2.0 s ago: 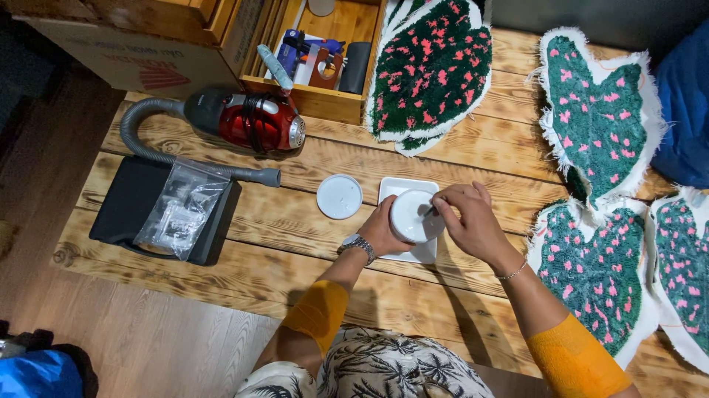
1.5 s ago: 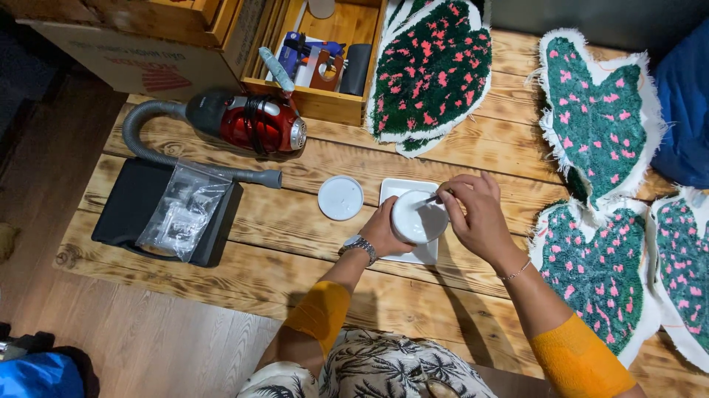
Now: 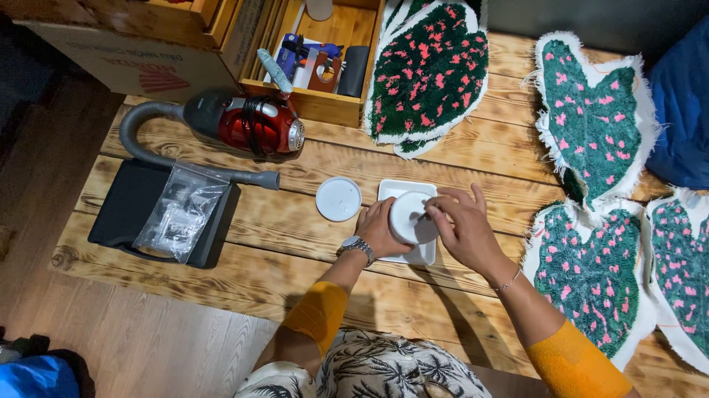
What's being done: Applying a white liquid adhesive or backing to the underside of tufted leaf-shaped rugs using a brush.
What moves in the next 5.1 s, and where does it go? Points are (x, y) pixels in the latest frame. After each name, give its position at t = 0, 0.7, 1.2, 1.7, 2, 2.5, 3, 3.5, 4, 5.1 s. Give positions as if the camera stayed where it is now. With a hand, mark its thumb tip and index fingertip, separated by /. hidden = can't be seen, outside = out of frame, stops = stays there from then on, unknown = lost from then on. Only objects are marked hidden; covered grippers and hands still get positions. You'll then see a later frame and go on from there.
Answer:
thin dark-handled brush: (425, 213) (431, 222) (432, 206) (442, 209) (442, 201) (448, 203) (448, 197) (459, 196) (454, 193) (439, 218)
right hand: (433, 216)/(429, 211) (436, 215)/(435, 210) (441, 207)/(438, 204) (448, 204)/(446, 202) (459, 196)/(455, 196) (458, 202)/(457, 197) (483, 182)/(478, 184) (492, 186)/(489, 190) (491, 179)/(483, 184) (449, 212)/(446, 210)

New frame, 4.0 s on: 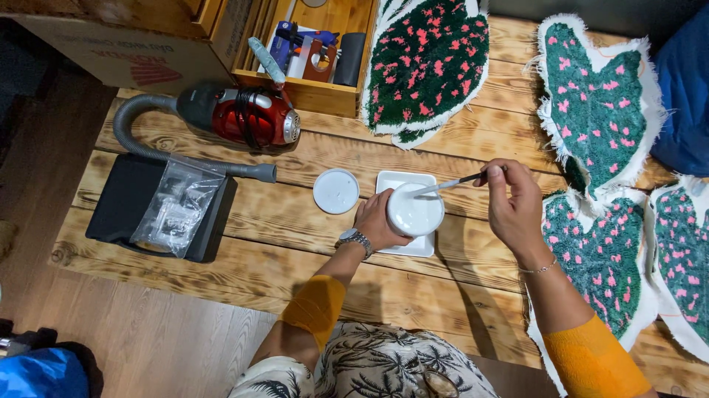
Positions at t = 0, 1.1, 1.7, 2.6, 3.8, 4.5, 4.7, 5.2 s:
thin dark-handled brush: (452, 184) (436, 209) (434, 202) (436, 196) (428, 212) (421, 184) (430, 207) (430, 203)
right hand: (490, 169)/(482, 173) (447, 203)/(444, 201) (456, 202)/(453, 197) (454, 194)/(452, 192) (433, 207)/(432, 202) (425, 186)/(425, 182) (432, 201)/(434, 197) (436, 201)/(436, 196)

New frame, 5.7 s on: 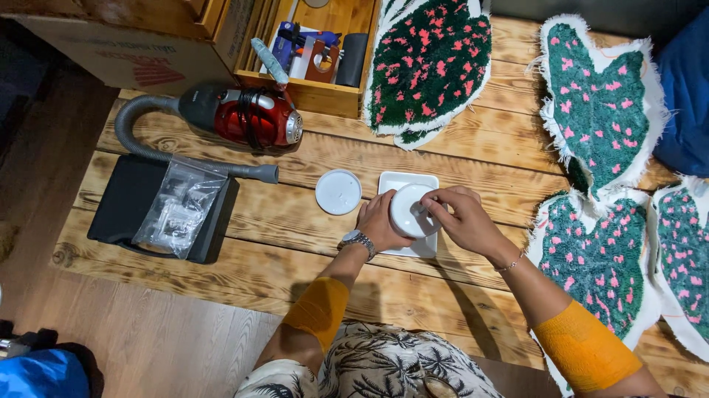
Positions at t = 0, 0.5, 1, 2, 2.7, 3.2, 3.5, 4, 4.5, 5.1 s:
thin dark-handled brush: (427, 210) (426, 187) (421, 199) (440, 191) (438, 201) (436, 196) (431, 212) (428, 205) (432, 192) (436, 206)
right hand: (427, 206)/(424, 203) (438, 185)/(433, 183) (424, 202)/(421, 200) (451, 186)/(447, 187) (445, 192)/(443, 193) (447, 189)/(444, 188) (437, 205)/(436, 203) (436, 200)/(432, 199) (446, 188)/(441, 190) (440, 205)/(438, 202)

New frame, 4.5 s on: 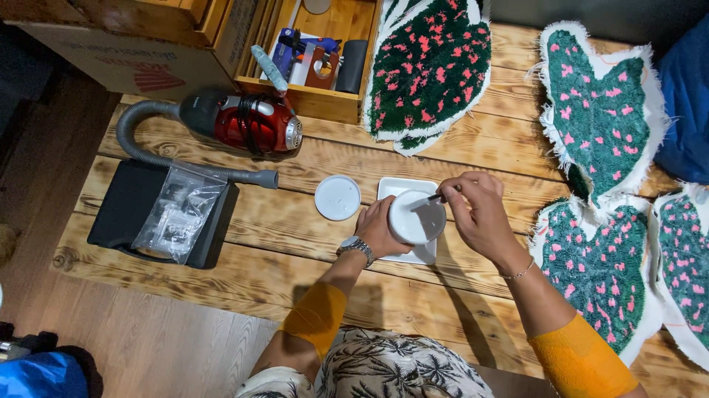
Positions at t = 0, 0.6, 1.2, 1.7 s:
thin dark-handled brush: (430, 199) (434, 212) (427, 208) (435, 197)
right hand: (444, 195)/(439, 196) (438, 212)/(437, 209) (436, 207)/(432, 207) (444, 199)/(441, 195)

